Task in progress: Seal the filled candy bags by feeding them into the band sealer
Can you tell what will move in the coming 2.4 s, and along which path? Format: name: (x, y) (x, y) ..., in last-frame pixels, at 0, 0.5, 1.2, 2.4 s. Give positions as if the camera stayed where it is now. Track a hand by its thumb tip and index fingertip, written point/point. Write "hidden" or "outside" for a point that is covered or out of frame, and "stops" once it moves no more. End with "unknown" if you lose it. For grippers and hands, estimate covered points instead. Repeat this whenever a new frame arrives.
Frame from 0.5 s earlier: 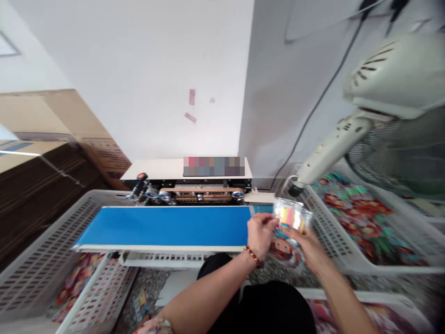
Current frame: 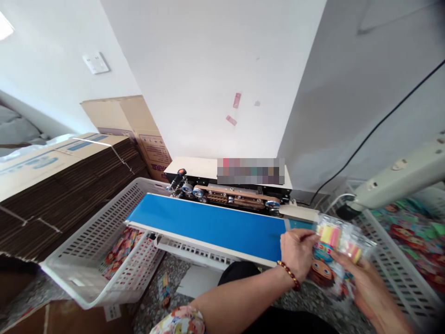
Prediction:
stack of colorful candy bags: (339, 258) (337, 257) (332, 256) (347, 267)
right hand: (325, 250)/(326, 244) (328, 252)/(329, 244) (331, 249)/(327, 240) (347, 261)/(339, 248)

